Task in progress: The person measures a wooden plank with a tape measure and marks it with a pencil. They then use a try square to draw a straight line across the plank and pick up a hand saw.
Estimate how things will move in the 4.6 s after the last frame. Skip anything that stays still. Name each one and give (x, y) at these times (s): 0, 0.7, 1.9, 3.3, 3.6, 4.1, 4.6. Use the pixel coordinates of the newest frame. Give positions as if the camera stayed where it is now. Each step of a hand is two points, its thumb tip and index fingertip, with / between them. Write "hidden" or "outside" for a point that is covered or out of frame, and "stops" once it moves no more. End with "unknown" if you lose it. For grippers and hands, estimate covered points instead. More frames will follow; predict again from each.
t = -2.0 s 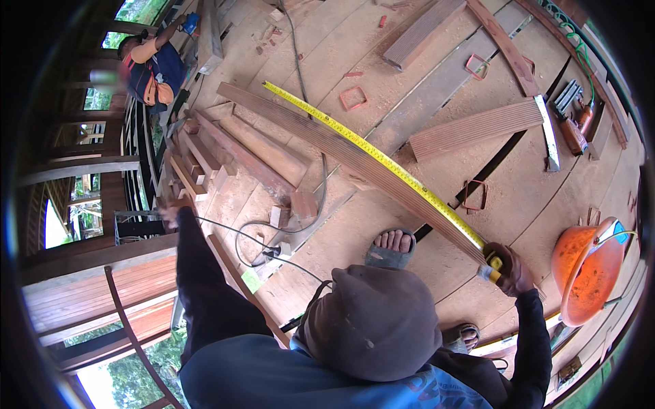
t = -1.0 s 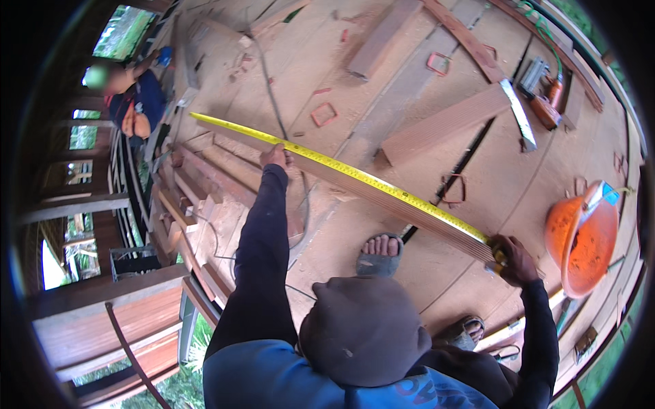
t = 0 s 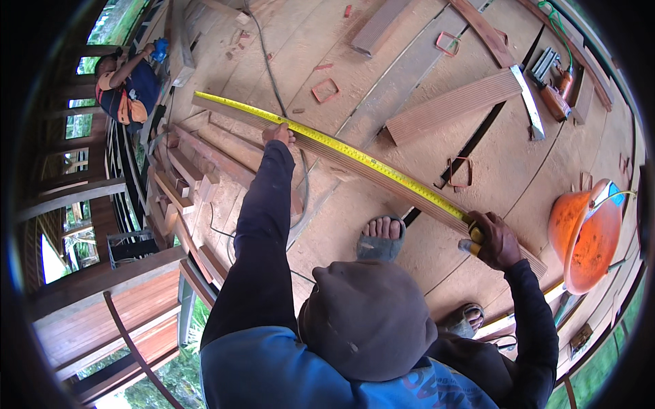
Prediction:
yellow tape measure: (476, 233) (530, 263) (554, 280) (546, 280) (546, 282) (547, 284) (548, 290)
left hand: (285, 122)/(288, 127) (474, 171)/(470, 159) (496, 225)/(492, 217) (498, 229)/(495, 220) (499, 230)/(495, 224) (501, 232)/(497, 224) (503, 235)/(499, 226)
right hand: (463, 245)/(470, 218) (528, 269)/(531, 247) (547, 289)/(559, 270) (594, 233)/(592, 227) (577, 218)/(575, 207) (572, 225)/(571, 212) (600, 236)/(607, 233)

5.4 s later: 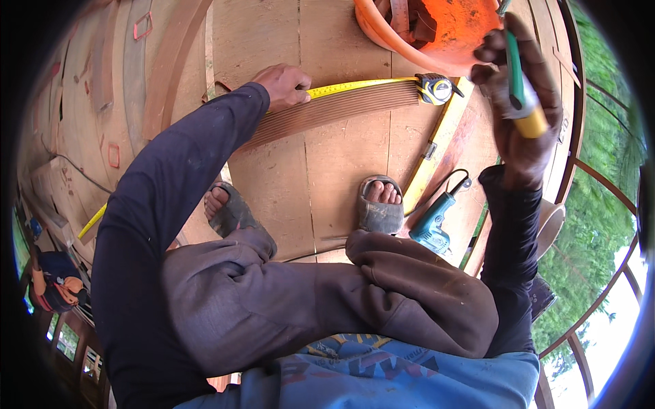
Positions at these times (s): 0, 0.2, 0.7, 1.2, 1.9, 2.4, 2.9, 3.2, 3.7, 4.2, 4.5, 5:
green carpenter pencil: (515, 70) (461, 99) (386, 78) (387, 83) (382, 78) (381, 79) (381, 82) (382, 81) (384, 77) hidden hidden hidden
right hand: (527, 86)/(505, 25) (421, 81)/(428, 53) (347, 90)/(355, 83) (353, 88)/(355, 81) (355, 93)/(354, 79) (349, 82)/(355, 84) (350, 83)/(354, 82) (350, 82)/(355, 83) (353, 77)/(358, 81) (359, 76)/(361, 79) stops

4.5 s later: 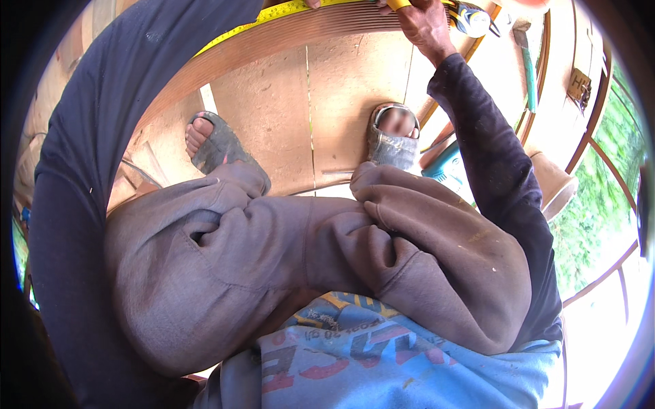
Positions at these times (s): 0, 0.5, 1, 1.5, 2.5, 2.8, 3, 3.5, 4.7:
yellow tape measure: (472, 20) (472, 20) (473, 20) (473, 20) (476, 24) (474, 18) (474, 20) (470, 29) (434, 90)
green carpenter pencil: hidden hidden hidden hidden hidden (477, 33) (473, 33) (469, 34) (457, 58)
left hand: (311, 6)/(305, 2) (308, 7)/(299, 3) (311, 6)/outside (311, 6)/outside (312, 3)/outside (311, 0)/outside (310, 4)/outside (309, 13)/(295, 12) (346, 66)/(331, 57)
right hand: outside outside outside outside outside (459, 5)/outside (459, 13)/outside (449, 33)/(460, 12) (429, 64)/(415, 68)

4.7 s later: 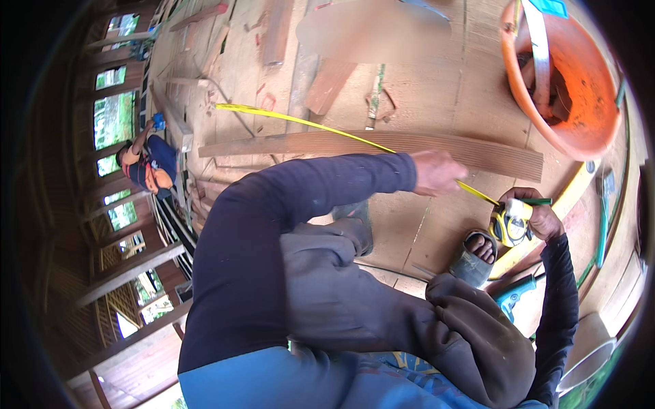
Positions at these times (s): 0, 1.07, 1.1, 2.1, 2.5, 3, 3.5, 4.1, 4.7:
yellow tape measure: (510, 224) (552, 224) (555, 227) (569, 224) stops
long grooved wooden plank: (374, 143) (438, 143) (434, 141) (365, 109) (351, 81) (324, 68) (302, 85) (305, 85) (302, 105)
green carpenter pencil: (534, 201) (569, 223) (572, 228) (595, 245) (568, 224) (611, 185) (552, 93) (413, 61) (401, 55)
left hand: (457, 188)/(451, 178) (477, 173)/(499, 145) (468, 168)/(491, 137) (392, 126)/(400, 90) (401, 86)/(402, 57) (403, 54)/(395, 25) (353, 78)/(336, 52) (317, 92)/(310, 70) (311, 112)/(304, 94)
right hand: (512, 203)/(504, 204) (557, 222)/(555, 210) (561, 223)/(559, 212) (599, 220)/(600, 205) (565, 208)/(563, 184) (608, 154)/(606, 131) (528, 55)/(525, 46) (404, 65)/(389, 28) (396, 75)/(378, 37)

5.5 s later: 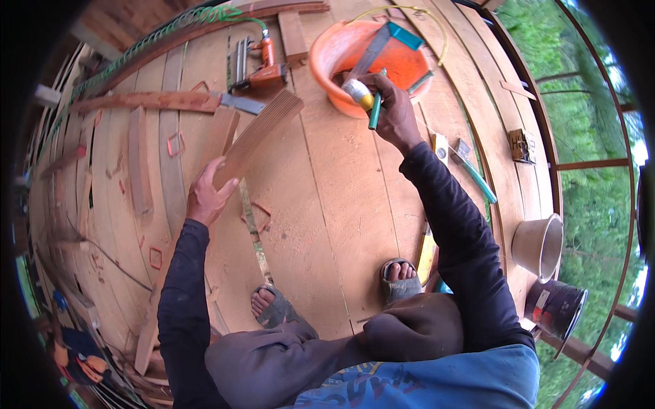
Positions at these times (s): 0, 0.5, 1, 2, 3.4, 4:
long grooved wooden plank: (210, 189) hidden hidden hidden hidden (276, 172)
green carpenter pencil: (376, 107) (374, 114) (370, 119) (370, 128) (374, 118) (401, 118)
try square with blue handle: (379, 45) (375, 43) (349, 44) (390, 64) (379, 51) (350, 110)
left hand: (233, 180)/(220, 157) (364, 76)/(355, 63) (340, 87)/(343, 78) (367, 79)/(368, 75) (367, 62)/(367, 71) (290, 108)/(268, 111)
right hand: (353, 100)/(357, 87) (360, 124)/(373, 106) (363, 126)/(371, 108) (365, 139)/(372, 121) (363, 126)/(367, 102) (394, 110)/(396, 98)

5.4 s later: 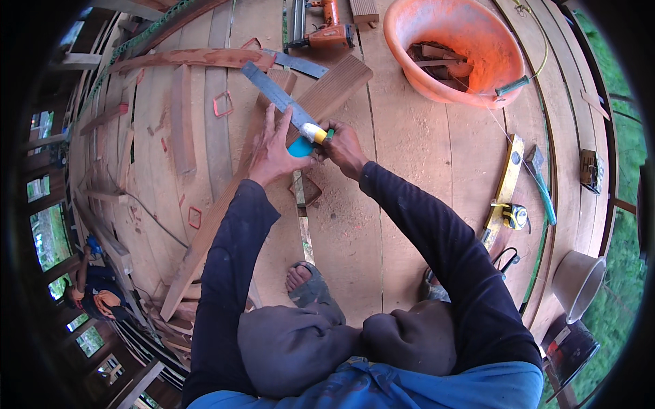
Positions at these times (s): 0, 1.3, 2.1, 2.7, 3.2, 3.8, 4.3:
long grooved wooden plank: (244, 176) (251, 167) (254, 165) (253, 164) (254, 161) (250, 166) (250, 166)
green carpenter pencil: (330, 134) (333, 136) (334, 133) (333, 134) (334, 133) (362, 126) (339, 84)
right hand: (316, 136)/(316, 135) (311, 131)/(317, 132) (319, 131)/(318, 131) (314, 131)/(318, 133) (324, 131)/(318, 133) (346, 122)/(339, 125) (320, 96)/(317, 89)

